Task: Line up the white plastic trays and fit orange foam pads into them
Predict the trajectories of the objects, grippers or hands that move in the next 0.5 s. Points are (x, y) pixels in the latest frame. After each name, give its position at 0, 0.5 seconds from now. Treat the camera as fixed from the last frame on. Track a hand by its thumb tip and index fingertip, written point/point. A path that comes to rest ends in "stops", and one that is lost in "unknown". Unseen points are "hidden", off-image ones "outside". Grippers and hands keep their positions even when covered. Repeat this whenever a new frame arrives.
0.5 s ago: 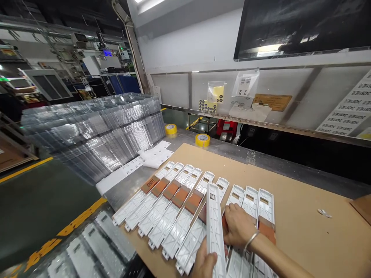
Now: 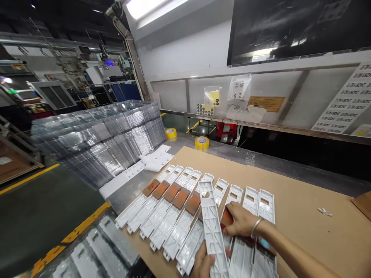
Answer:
white plastic tray: (213, 231) (212, 239)
orange foam pad: (228, 218) (235, 215)
left hand: (213, 251)/(213, 238) (209, 242)/(213, 235)
right hand: (223, 222)/(226, 216) (228, 208)/(232, 214)

